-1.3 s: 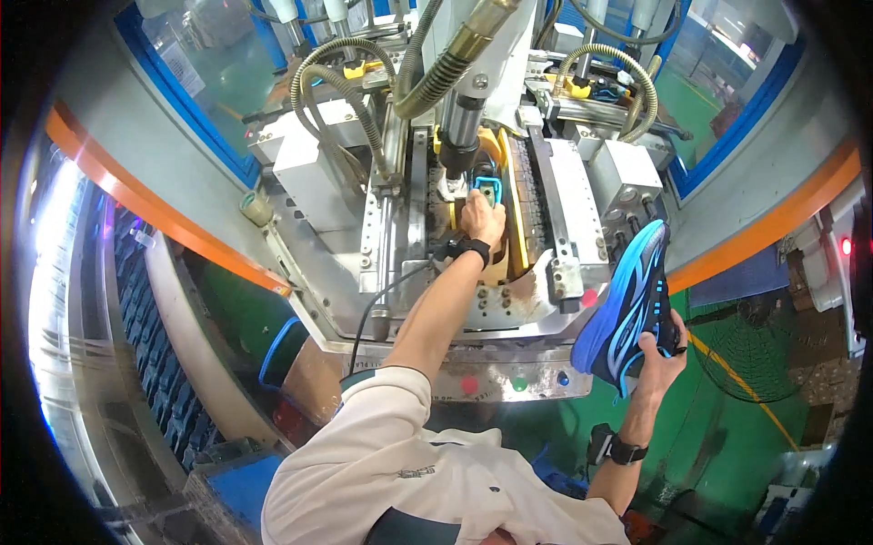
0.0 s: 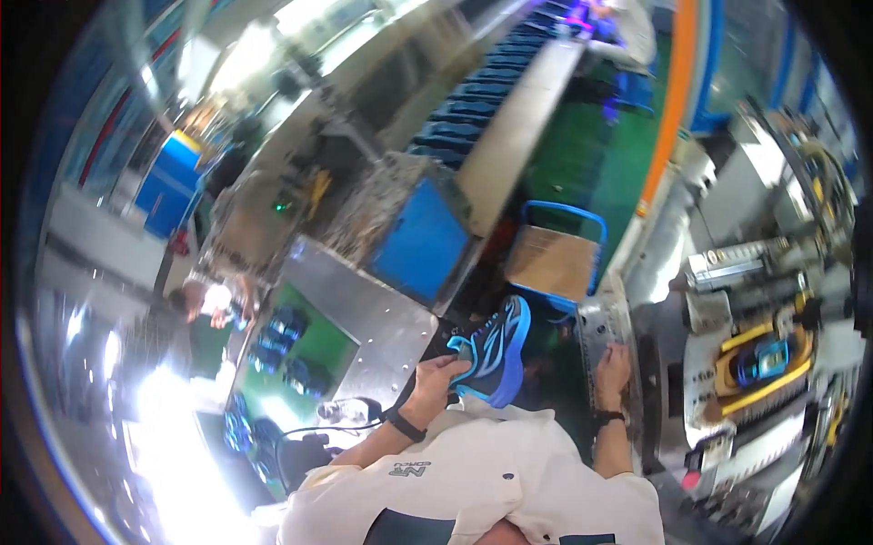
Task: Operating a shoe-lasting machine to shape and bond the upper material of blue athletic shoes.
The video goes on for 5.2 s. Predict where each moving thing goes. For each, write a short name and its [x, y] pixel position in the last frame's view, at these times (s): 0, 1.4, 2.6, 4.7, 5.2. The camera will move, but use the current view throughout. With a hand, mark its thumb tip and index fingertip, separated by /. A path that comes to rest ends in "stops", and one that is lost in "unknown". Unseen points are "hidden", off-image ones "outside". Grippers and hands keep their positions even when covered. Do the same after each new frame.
blue and black athletic shoe: [491, 354] [351, 370] [320, 360] hidden hidden
left hand: [467, 365]/[470, 359] [338, 376]/[337, 380] [325, 373]/[318, 378] unknown
right hand: [609, 351]/[611, 346] [624, 344]/[630, 343] [223, 181]/[210, 190] unknown

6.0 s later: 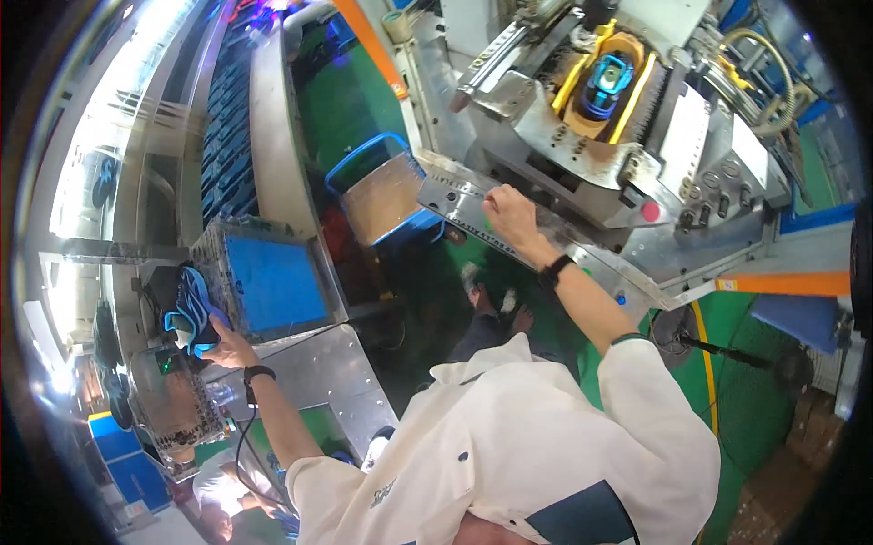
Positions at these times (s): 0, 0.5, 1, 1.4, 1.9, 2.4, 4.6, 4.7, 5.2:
blue and black athletic shoe: [191, 311] [190, 322] [195, 325] [171, 343] [172, 344] [177, 364] [695, 121] [700, 133] [700, 133]
blue and black athletic shoe: hidden hidden hidden hidden hidden hidden [508, 235] [516, 240] [533, 427]
left hand: [218, 313]/[206, 345] [210, 350]/[197, 335] [218, 334]/[215, 342] [229, 323]/[198, 346] [249, 337]/[221, 329] [242, 370]/[223, 359] [438, 311]/[430, 303] [443, 314]/[436, 307] [481, 382]/[477, 375]
right hand: [488, 202]/[492, 200] [475, 199]/[476, 192] [463, 207]/[469, 196] [184, 306]/[180, 274] [199, 326]/[181, 304] [224, 337]/[200, 311] [664, 133]/[679, 118] [652, 157]/[662, 141] [568, 224]/[566, 215]

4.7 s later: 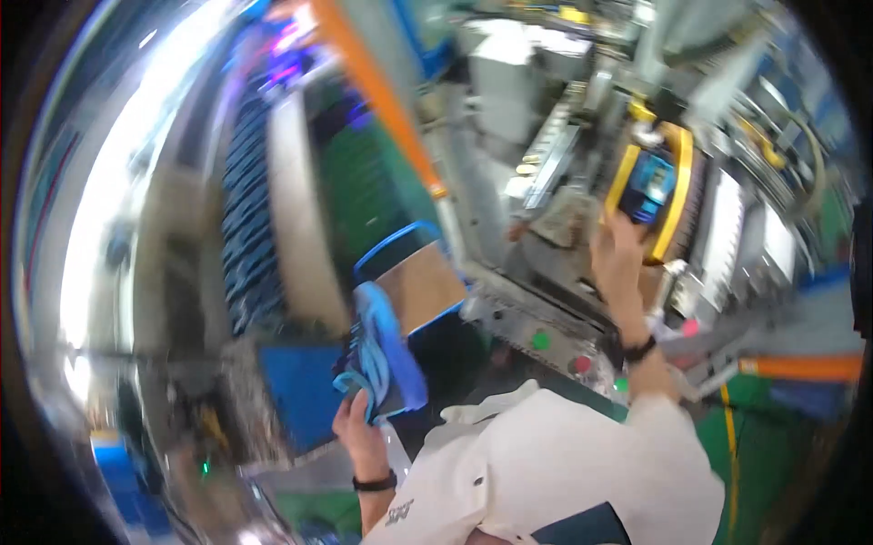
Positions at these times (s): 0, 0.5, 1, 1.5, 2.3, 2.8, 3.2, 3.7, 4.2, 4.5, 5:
blue and black athletic shoe: [381, 353] [361, 498] [341, 517] [386, 488] [340, 490] [276, 524] [274, 535] [260, 520] hidden hidden hidden
blue and black athletic shoe: hidden hidden hidden hidden hidden [139, 428] [139, 428] [100, 429] [210, 384] [428, 321] [730, 321]
blue and black athletic shoe: hidden hidden hidden hidden hidden hidden hidden hidden [641, 228] [641, 228] [628, 152]
left hand: [367, 393]/[367, 386] [411, 451]/[413, 444] [383, 492]/[389, 492] [390, 493]/[395, 496] [377, 477]/[380, 477] [318, 503]/[327, 504] [317, 502]/[316, 511] [294, 470]/[302, 449] [208, 423]/[228, 381] [395, 382]/[392, 306] [615, 157]/[594, 149]
right hand: [603, 230]/[614, 210] [530, 301]/[528, 292] [542, 295]/[539, 287] [533, 306]/[532, 300] [365, 250]/[360, 235] [125, 389]/[120, 413] [134, 388]/[133, 401] [79, 415]/[70, 401] [159, 311]/[163, 280] [460, 359]/[487, 291] [733, 357]/[760, 340]

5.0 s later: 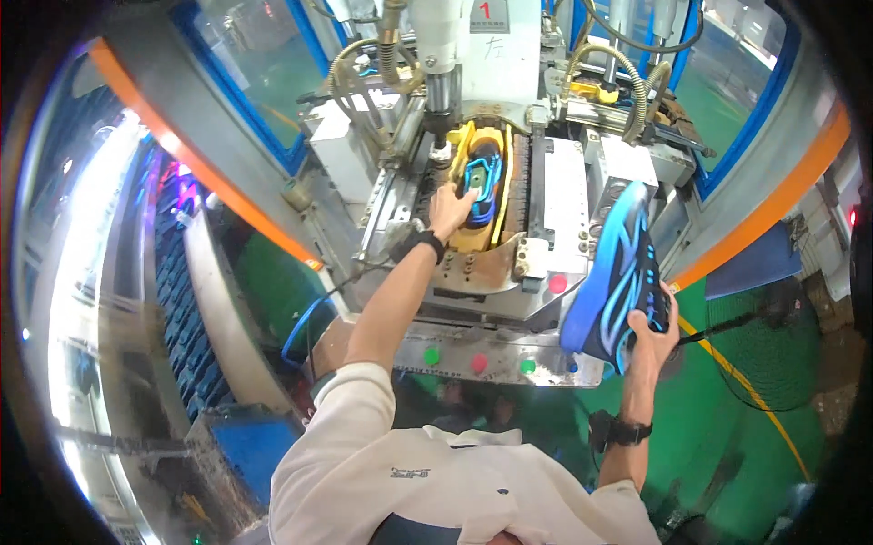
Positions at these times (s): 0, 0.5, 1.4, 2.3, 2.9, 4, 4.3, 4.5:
blue and black athletic shoe: [618, 282] [605, 171] [460, 178] [460, 178] [460, 178] hidden hidden hidden
blue and black athletic shoe: [480, 187] [469, 194] [292, 356] [314, 366] [313, 386] outside outside outside
left hand: [473, 195]/[455, 195] [458, 198]/[461, 202] [275, 400]/[282, 395] [297, 407]/[303, 402] [298, 423]/[304, 419] outside outside outside
right hand: [631, 308]/[656, 282] [615, 167]/[635, 151] [411, 282]/[407, 268] [401, 334]/[398, 326] [471, 163]/[485, 146] [249, 201]/[239, 175] unknown

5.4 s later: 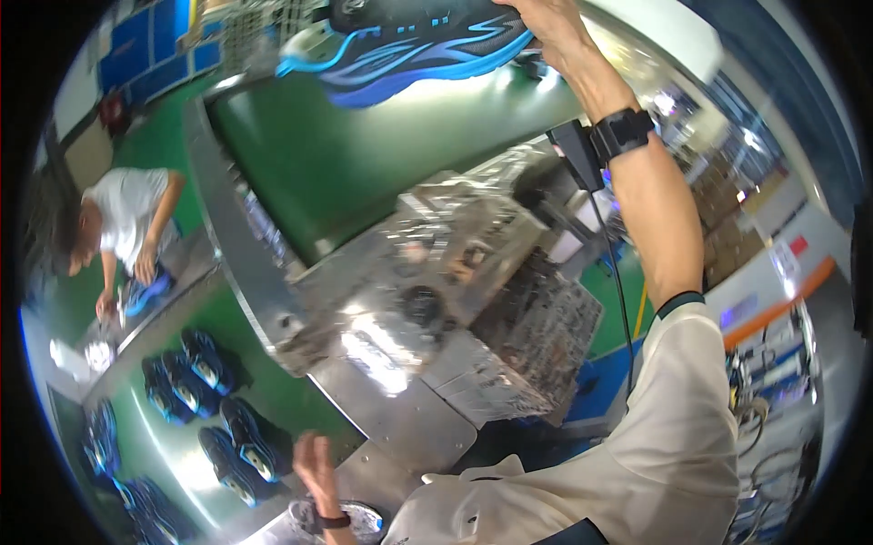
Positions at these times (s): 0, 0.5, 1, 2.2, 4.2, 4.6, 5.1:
blue and black athletic shoe: [416, 44] [652, 415] [682, 507] [679, 488] [712, 482] hidden hidden
blue and black athletic shoe: hidden [693, 483] [693, 483] [690, 455] [589, 470] [438, 489] [250, 388]
left hand: [319, 444]/[311, 437] [654, 423]/[669, 430] [696, 503]/[696, 490] [683, 447]/[679, 442] [574, 490]/[563, 480] [424, 500]/[413, 498] [244, 396]/[239, 405]
right hand: [497, 3]/[492, 5] [728, 360]/[726, 339] [690, 524]/[696, 520] [699, 481]/[703, 486] [706, 535]/[713, 528] [743, 423]/[750, 415] [574, 124]/[549, 80]

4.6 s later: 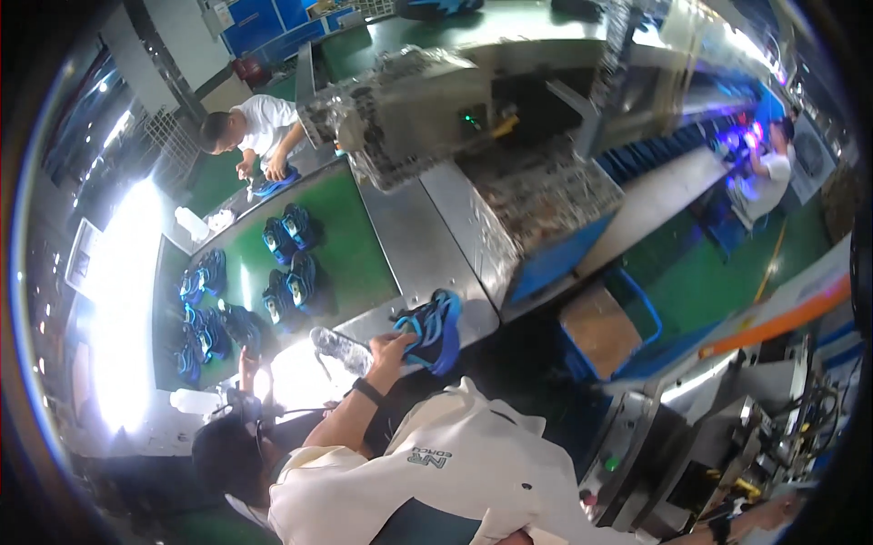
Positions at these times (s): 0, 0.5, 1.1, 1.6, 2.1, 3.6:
blue and black athletic shoe: hidden hidden hidden hidden [764, 462] [743, 498]
blue and black athletic shoe: [431, 331] [334, 232] [325, 217] [325, 217] hidden hidden
blue and black athletic shoe: hidden outside [391, 25] [410, 2] [605, 197] [716, 543]
left hand: [413, 335]/[408, 336] [327, 237]/[322, 246] [354, 246]/[340, 244] [420, 241]/[434, 246] [576, 184]/[636, 219] [713, 472]/[712, 471]
right hand: [795, 434]/[807, 425] outside [383, 20]/[388, 6] outside [709, 127]/[705, 118] outside

